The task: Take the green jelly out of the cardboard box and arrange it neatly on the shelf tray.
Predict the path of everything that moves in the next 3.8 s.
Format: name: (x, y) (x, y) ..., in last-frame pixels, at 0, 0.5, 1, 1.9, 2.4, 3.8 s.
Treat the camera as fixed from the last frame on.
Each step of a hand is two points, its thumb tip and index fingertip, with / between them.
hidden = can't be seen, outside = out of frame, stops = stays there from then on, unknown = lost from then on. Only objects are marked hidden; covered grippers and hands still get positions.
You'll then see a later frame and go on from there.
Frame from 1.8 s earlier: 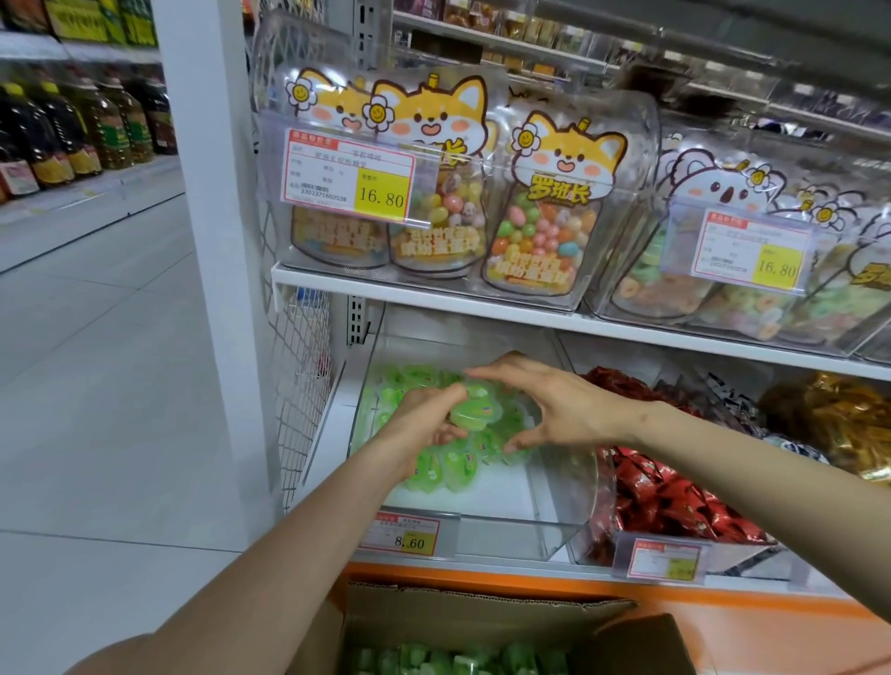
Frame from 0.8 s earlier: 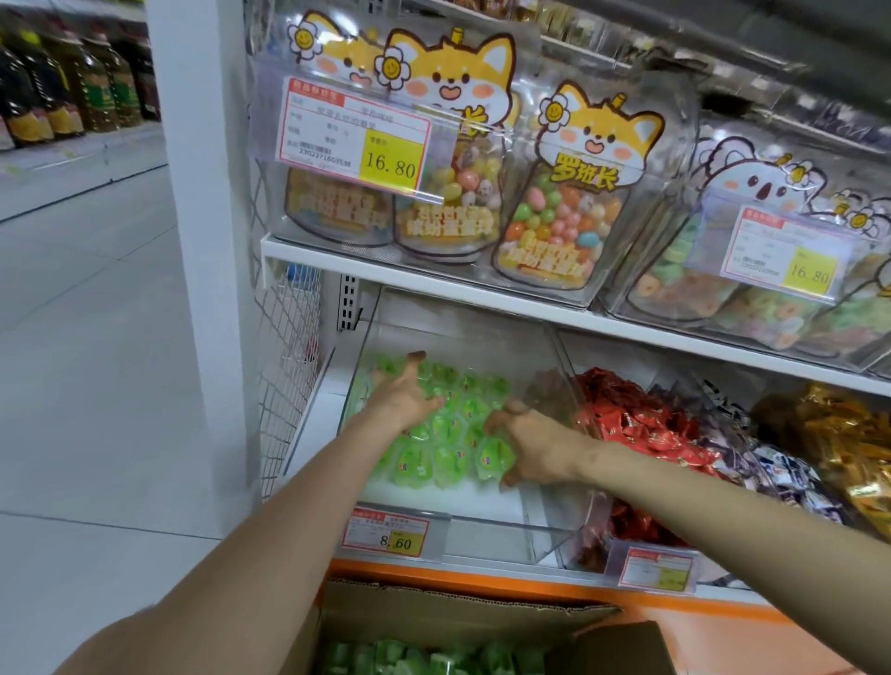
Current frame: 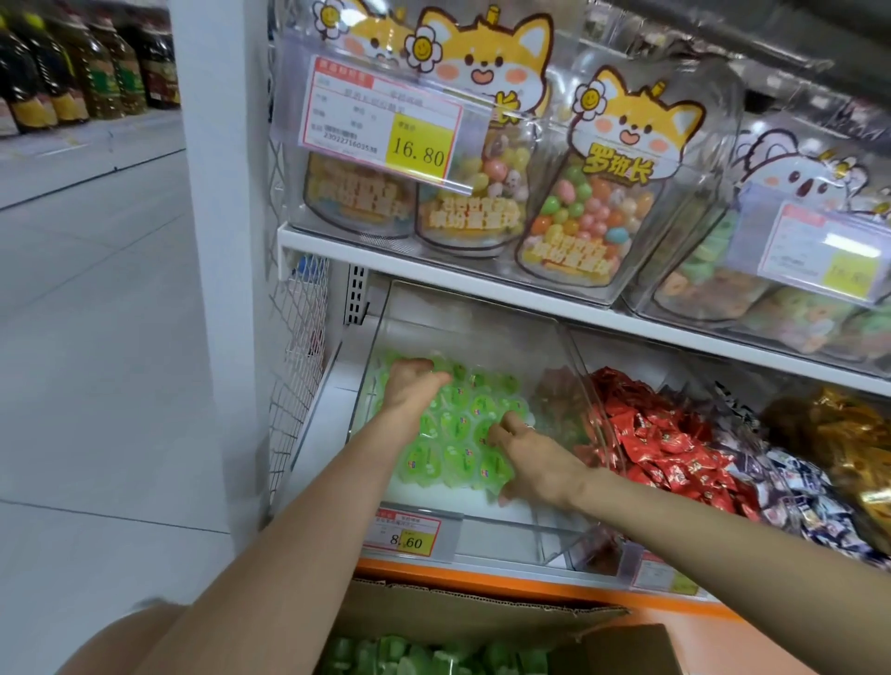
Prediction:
green heart-shaped jelly cup: hidden (490, 385) (486, 408) (531, 460) (527, 461) hidden
left hand: (449, 374)/(433, 363) (477, 393)/(486, 377) (492, 416)/(479, 410) (439, 403)/(436, 401) (431, 399)/(434, 397) (502, 481)/(493, 433)
right hand: (496, 498)/(484, 436) (507, 401)/(507, 370) (497, 415)/(481, 380) (530, 490)/(537, 448) (526, 490)/(525, 434) (535, 492)/(519, 429)

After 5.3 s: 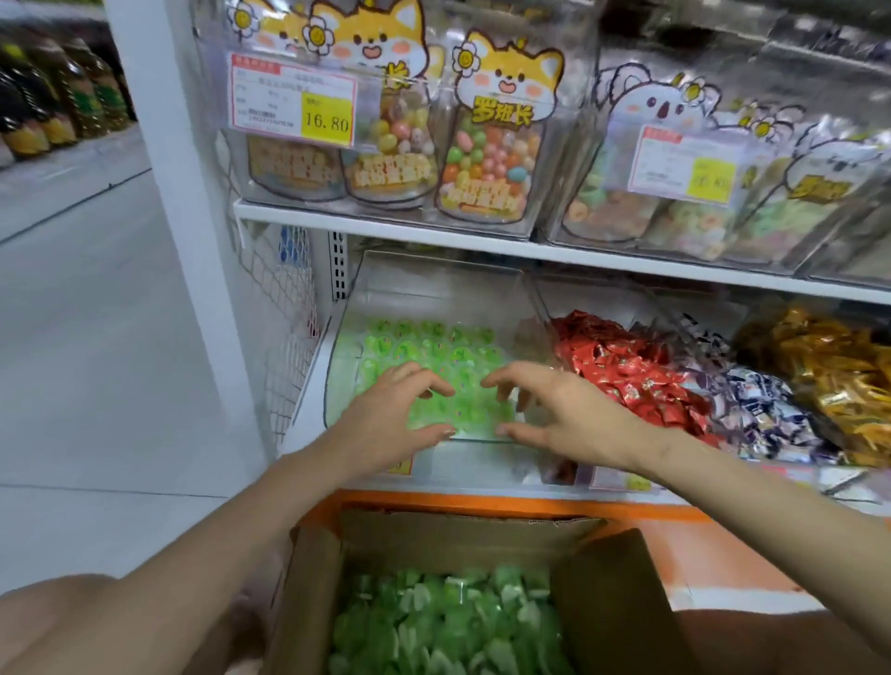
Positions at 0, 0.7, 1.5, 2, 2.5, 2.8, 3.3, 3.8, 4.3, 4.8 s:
handful of green jelly cups: hidden hidden hidden (424, 627) (466, 601) (481, 557) (412, 352) (413, 351) hidden hidden
handful of green jelly cups: hidden hidden hidden (503, 608) (538, 614) (586, 581) (478, 362) (451, 354) hidden hidden
left hand: (458, 424)/(457, 388) (415, 655)/(431, 587) (419, 647)/(435, 619) (435, 644)/(436, 620) (478, 636)/(481, 611) (486, 623)/(499, 592) (419, 378)/(418, 353) (418, 364)/(423, 341) (454, 359)/(442, 337) (447, 347)/(454, 328)
right hand: (492, 430)/(479, 385) (519, 645)/(484, 581) (520, 611)/(478, 589) (521, 616)/(488, 589) (559, 629)/(520, 590) (609, 609)/(556, 560) (495, 389)/(467, 342) (464, 365)/(437, 337) (474, 363)/(440, 310) (468, 363)/(472, 315)

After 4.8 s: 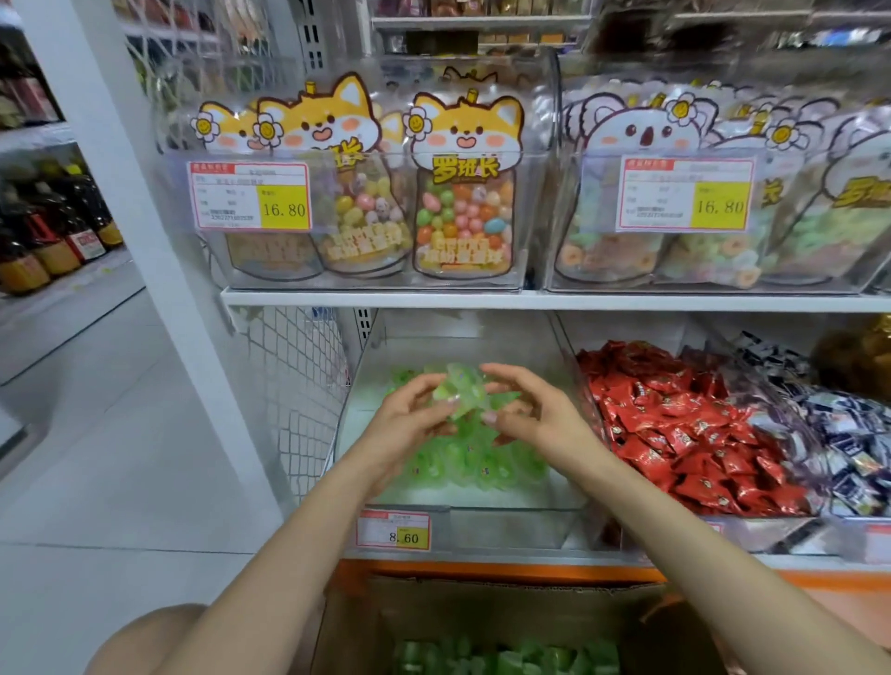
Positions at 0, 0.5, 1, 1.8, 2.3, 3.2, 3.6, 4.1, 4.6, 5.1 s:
green heart-shaped jelly cup: (468, 394) (446, 408) (440, 422) (386, 490) stops
green heart-shaped jelly cup: hidden hidden hidden hidden hidden (482, 402) (435, 392) (428, 393) (443, 416) (433, 381)
left hand: (457, 403)/(464, 381) (441, 381)/(445, 412) (433, 376)/(435, 412) (380, 386)/(387, 380) (395, 379)/(400, 371) (447, 423)/(433, 387) (457, 416)/(443, 371) (457, 423)/(432, 363) (453, 421)/(444, 402) (449, 403)/(432, 359)
right hand: (481, 419)/(478, 368) (441, 450)/(440, 371) (452, 426)/(464, 406) (398, 495)/(405, 477) (395, 487)/(412, 485) (485, 422)/(472, 388) (458, 399)/(449, 381) (457, 403)/(450, 382) (457, 398)/(452, 380) (449, 404)/(457, 390)

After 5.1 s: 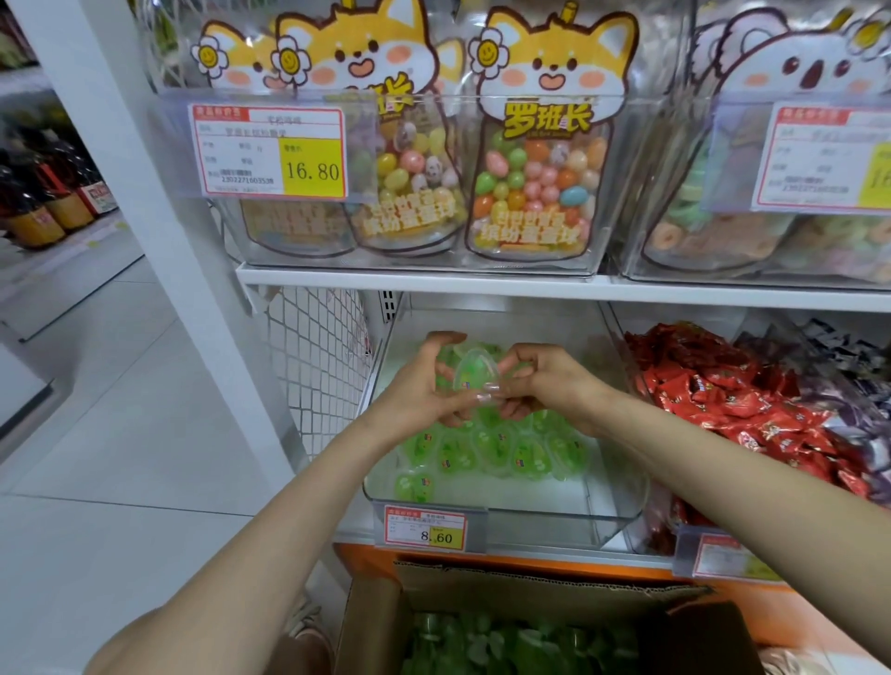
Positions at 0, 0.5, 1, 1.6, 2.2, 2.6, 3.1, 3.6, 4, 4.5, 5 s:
green heart-shaped jelly cup: (475, 373) (471, 440) (461, 478) (455, 486) stops
green heart-shaped jelly cup: hidden hidden hidden (527, 393) (507, 406) (494, 377) (492, 451) (494, 484) stops
green heart-shaped jelly cup: hidden hidden hidden hidden hidden hidden hidden (496, 381) (493, 378) (501, 370) (517, 394)
left hand: (487, 393)/(468, 342) (476, 469)/(476, 403) (458, 499)/(472, 449) (457, 481)/(451, 445) (501, 386)/(495, 382) (481, 380)/(473, 378) (491, 437)/(490, 429) (490, 469)/(493, 456) (491, 482)/(478, 453) (493, 391)/(478, 378) (513, 413)/(501, 381)
right hand: (485, 393)/(495, 378) (492, 381)/(501, 384) (513, 386)/(513, 386) (510, 411)/(534, 389) (512, 407)/(507, 386) (495, 388)/(489, 368) (504, 371)/(509, 364) (513, 379)/(514, 369) (490, 386)/(500, 347) (508, 393)/(506, 356) (539, 416)/(513, 351)

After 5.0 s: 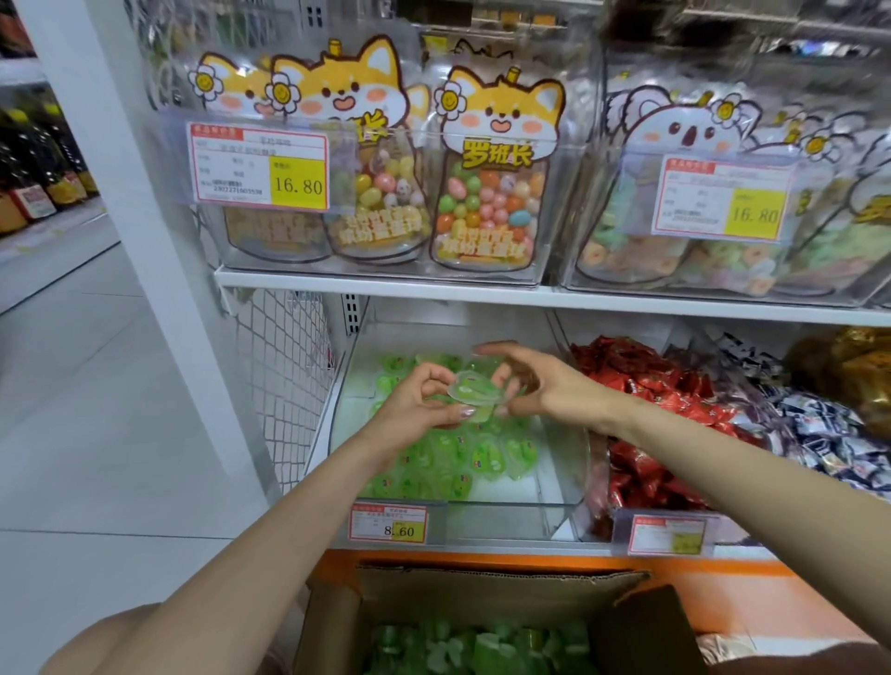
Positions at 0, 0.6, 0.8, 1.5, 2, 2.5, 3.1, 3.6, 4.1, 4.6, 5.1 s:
green heart-shaped jelly cup: (475, 395) (487, 398) (463, 403) (490, 458) (484, 489) (485, 501) stops
green heart-shaped jelly cup: (427, 362) (427, 362) (427, 362) (427, 362) (427, 362) (427, 362) (432, 360) (479, 385) (491, 410) (530, 470) (522, 490)
left hand: (471, 413)/(460, 384) (471, 393)/(466, 385) (473, 406)/(465, 382) (481, 454)/(474, 451) (479, 485)/(476, 471) (480, 489)/(467, 466) (426, 402)/(419, 375) (484, 404)/(468, 379) (499, 409)/(486, 393) (528, 467)/(525, 459) (507, 464)/(519, 469)
right hand: (494, 415)/(471, 357) (483, 401)/(466, 379) (473, 386)/(467, 360) (477, 409)/(477, 405) (490, 402)/(484, 400) (478, 398)/(475, 392) (425, 374)/(430, 348) (478, 369)/(488, 376) (512, 367)/(513, 369) (523, 382)/(518, 380) (520, 390)/(516, 388)

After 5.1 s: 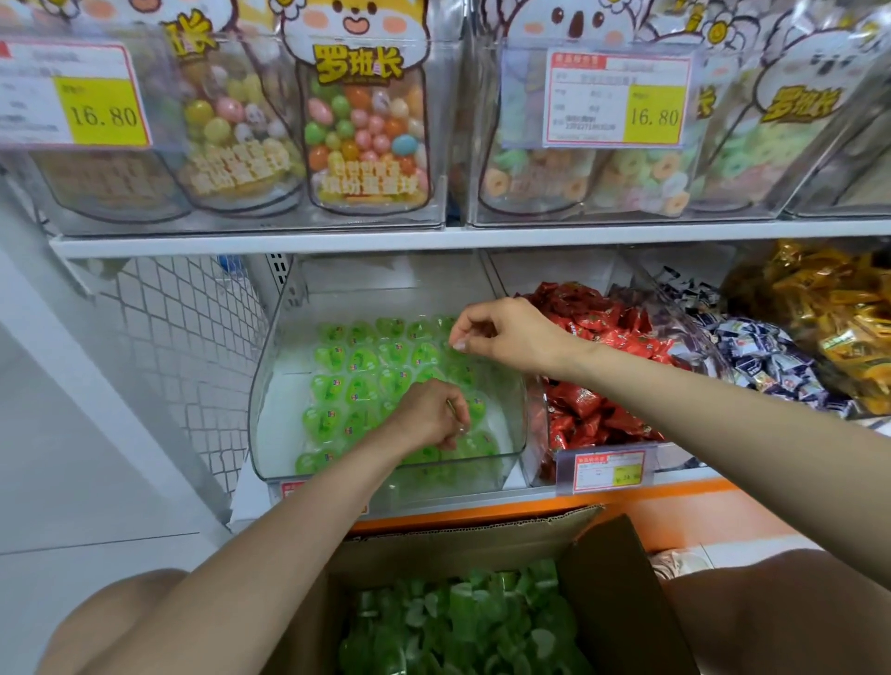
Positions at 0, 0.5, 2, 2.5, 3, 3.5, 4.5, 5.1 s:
handful of green jelly cups: hidden hidden hidden outside (424, 673) (438, 636) (365, 400) (355, 383)
handful of green jelly cups: hidden hidden hidden (528, 671) (530, 669) (535, 606) (430, 377) (418, 337)
left hand: (454, 422)/(465, 425) (441, 393)/(430, 377) outside/(399, 661) outside/(403, 674) outside/(443, 666) outside/(465, 622) (386, 412)/(386, 385) (386, 399)/(364, 354)
right hand: (456, 345)/(452, 344) (458, 347)/(451, 346) outside/(519, 668) outside/(520, 672) outside/(512, 662) (540, 648)/(507, 601) (415, 395)/(401, 370) (395, 329)/(402, 317)

